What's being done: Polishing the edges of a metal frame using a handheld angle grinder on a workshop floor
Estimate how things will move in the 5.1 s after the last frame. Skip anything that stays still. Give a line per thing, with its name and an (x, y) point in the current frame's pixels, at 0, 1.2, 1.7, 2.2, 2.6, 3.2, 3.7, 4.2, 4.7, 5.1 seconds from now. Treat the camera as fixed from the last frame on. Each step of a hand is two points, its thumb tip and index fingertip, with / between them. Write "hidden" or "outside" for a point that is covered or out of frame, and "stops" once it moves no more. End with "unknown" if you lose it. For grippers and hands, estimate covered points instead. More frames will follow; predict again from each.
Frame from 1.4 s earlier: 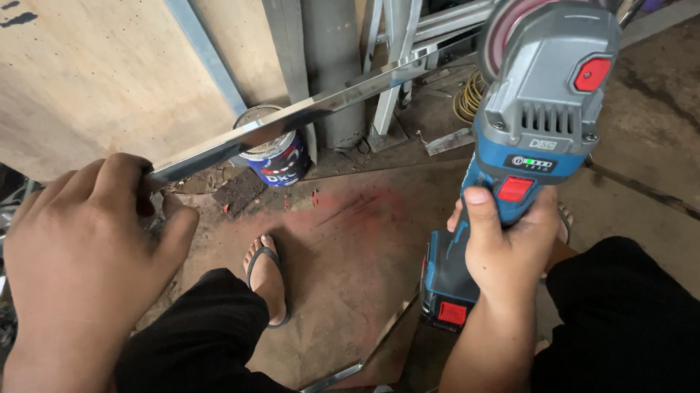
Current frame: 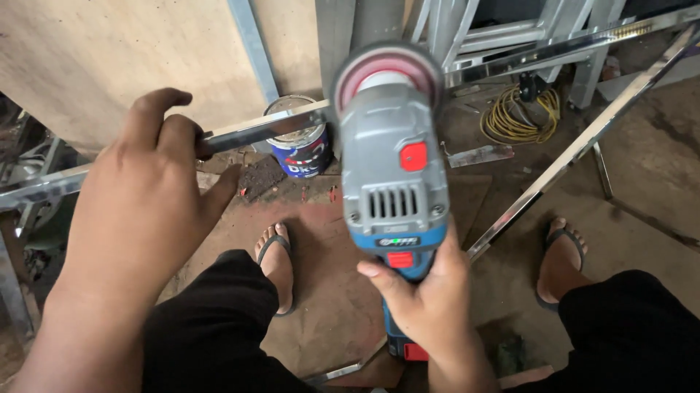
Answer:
blue and grey cordless angle grinder: (396, 213) (592, 202) (585, 200) (553, 197) (530, 195) (526, 193) (509, 188) (483, 193) (443, 203) (421, 210)
shiny square-tube metal frame: (319, 112) (366, 101) (370, 82) (346, 84) (361, 98) (376, 92) (384, 90) (366, 91) (348, 98) (336, 101)
left hand: (230, 175)/(186, 146) (271, 144)/(249, 103) (246, 199)/(176, 136) (57, 235)/(87, 183) (76, 147)/(138, 177) (98, 153)/(154, 187) (86, 171)/(141, 186) (85, 174)/(125, 180) (81, 174)/(138, 188) (81, 170)/(117, 163)
right hand: (366, 264)/(420, 207) (531, 255)/(504, 249) (520, 251)/(487, 259) (498, 248)/(478, 258) (479, 246)/(472, 250) (474, 231)/(473, 247) (463, 225)/(476, 231) (439, 235)/(455, 229) (404, 252)/(432, 222) (387, 264)/(418, 227)

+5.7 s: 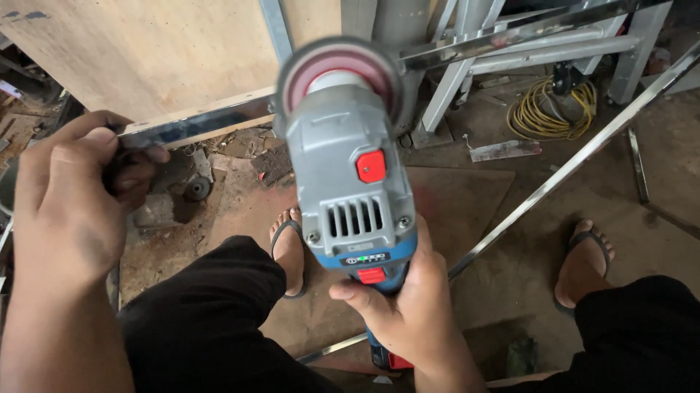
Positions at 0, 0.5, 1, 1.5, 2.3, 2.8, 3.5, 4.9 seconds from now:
blue and grey cordless angle grinder: (359, 218) (506, 183) (503, 184) (499, 187) (429, 199) (546, 178) (531, 179) (445, 198)
shiny square-tube metal frame: (407, 61) (369, 69) (381, 77) (383, 77) (343, 86) (384, 73) (385, 78) (357, 80)
left hand: (101, 135)/(158, 160) (80, 146)/(138, 171) (89, 155)/(112, 141) (89, 164)/(120, 160) (90, 160)/(117, 174) (85, 173)/(106, 166) (83, 166)/(112, 164) (83, 162)/(110, 181)
right hand: (335, 290)/(380, 220) (453, 224)/(467, 218) (452, 229)/(467, 217) (448, 232)/(457, 229) (399, 257)/(430, 207) (539, 237)/(468, 235) (524, 233)/(452, 244) (439, 246)/(421, 245)

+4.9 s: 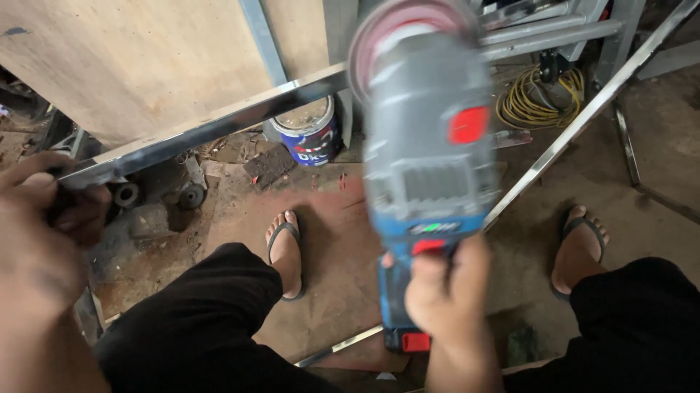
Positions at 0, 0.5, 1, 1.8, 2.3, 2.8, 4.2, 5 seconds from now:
blue and grey cordless angle grinder: (429, 194) (498, 165) (475, 172) (412, 187) (346, 211) (494, 158) (338, 209) (515, 193)
shiny square-tube metal frame: (339, 80) (364, 70) (360, 74) (331, 86) (389, 54) (353, 73) (375, 57) (365, 72)
left hand: (66, 177)/(95, 195) (63, 180)/(91, 205) (52, 194)/(85, 194) (49, 189)/(91, 176) (43, 182)/(78, 163) (31, 157)/(96, 177) (87, 179)/(121, 197) (115, 178)/(133, 204)
right hand: (424, 243)/(409, 241) (488, 218)/(443, 210) (459, 223)/(438, 200) (404, 245)/(401, 224) (360, 273)/(367, 223) (484, 210)/(455, 197) (341, 268)/(360, 222) (516, 256)/(436, 268)

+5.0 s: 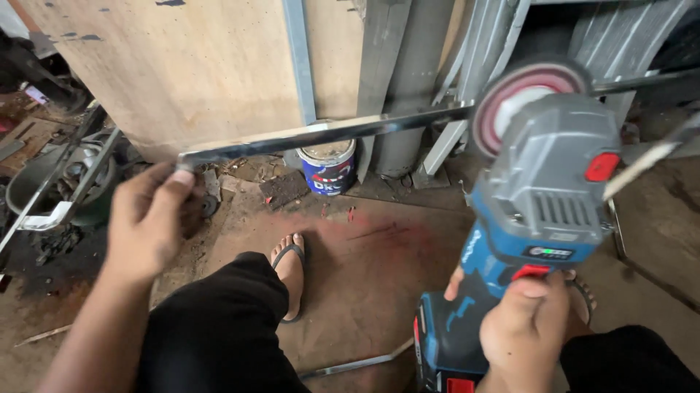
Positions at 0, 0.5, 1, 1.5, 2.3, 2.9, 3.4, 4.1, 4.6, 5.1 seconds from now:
blue and grey cordless angle grinder: (536, 231) (543, 224) (541, 209) (560, 182) (499, 199) (453, 211) (413, 224) (542, 187) (516, 191) (499, 196)
shiny square-tube metal frame: (410, 120) (426, 86) (434, 103) (439, 100) (424, 106) (388, 112) (448, 94) (428, 104) stops
left hand: (186, 173)/(194, 198) (206, 155)/(216, 186) (216, 208)/(200, 228) (223, 209)/(202, 228) (230, 213)/(208, 226) stops
right hand: (539, 277)/(456, 292) (545, 260)/(488, 257) (538, 245)/(470, 268) (559, 213)/(522, 206) (497, 233)/(458, 237) (449, 258)/(431, 238) (425, 280)/(404, 252) (534, 222)/(496, 212) (506, 231)/(474, 213) (499, 233)/(454, 243)

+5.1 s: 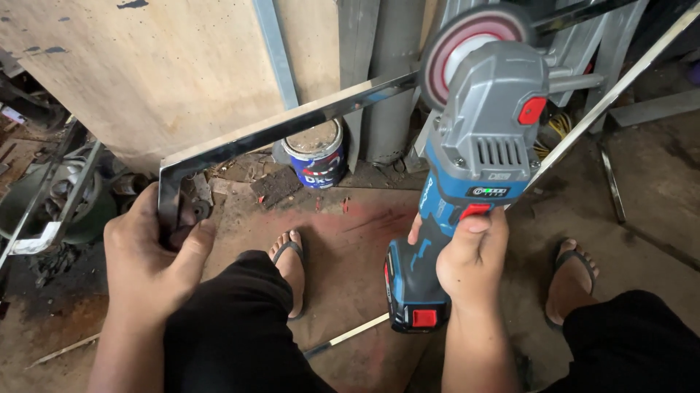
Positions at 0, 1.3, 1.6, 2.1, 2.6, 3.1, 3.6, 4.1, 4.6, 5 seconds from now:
blue and grey cordless angle grinder: (477, 175) (382, 218) (367, 218) (451, 192) (516, 163) (462, 181) (397, 202) (390, 218) (499, 177) (508, 164)
shiny square-tube metal frame: (394, 85) (418, 66) (409, 70) (379, 89) (392, 83) (388, 89) (441, 59) (429, 65) (390, 85) (387, 85)
right hand: (478, 214)/(437, 227) (388, 273)/(374, 256) (380, 274)/(371, 240) (447, 247)/(426, 224) (512, 207)/(475, 200) (462, 224)/(431, 220) (405, 254)/(399, 223) (401, 275)/(392, 248) (496, 223)/(462, 208) (503, 207)/(475, 197)

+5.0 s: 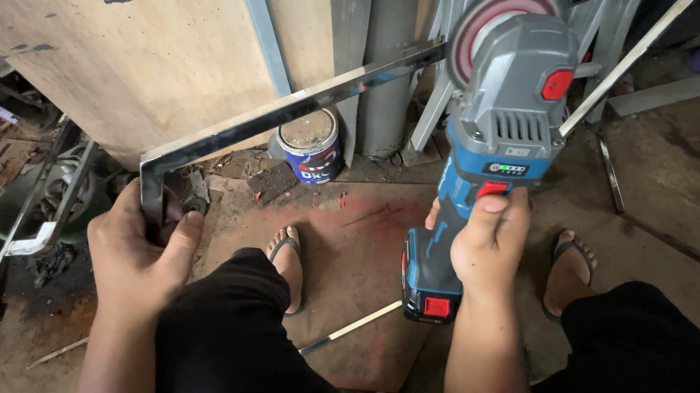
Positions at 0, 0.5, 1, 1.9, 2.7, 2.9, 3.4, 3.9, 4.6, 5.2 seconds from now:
blue and grey cordless angle grinder: (501, 153) (469, 164) (421, 178) (343, 213) (500, 165) (490, 162) (423, 184) (340, 217) (341, 217) (305, 236)
shiny square-tube metal frame: (377, 74) (377, 73) (345, 86) (382, 69) (371, 77) (370, 78) (355, 83) (389, 63) (380, 66) (359, 79)
right hand: (495, 196)/(469, 188) (463, 207)/(430, 210) (422, 230)/(415, 212) (368, 277)/(365, 208) (488, 211)/(455, 193) (476, 208)/(455, 184) (416, 235)/(395, 224) (337, 277)/(351, 228) (346, 266)/(346, 244) (311, 294)/(330, 222)

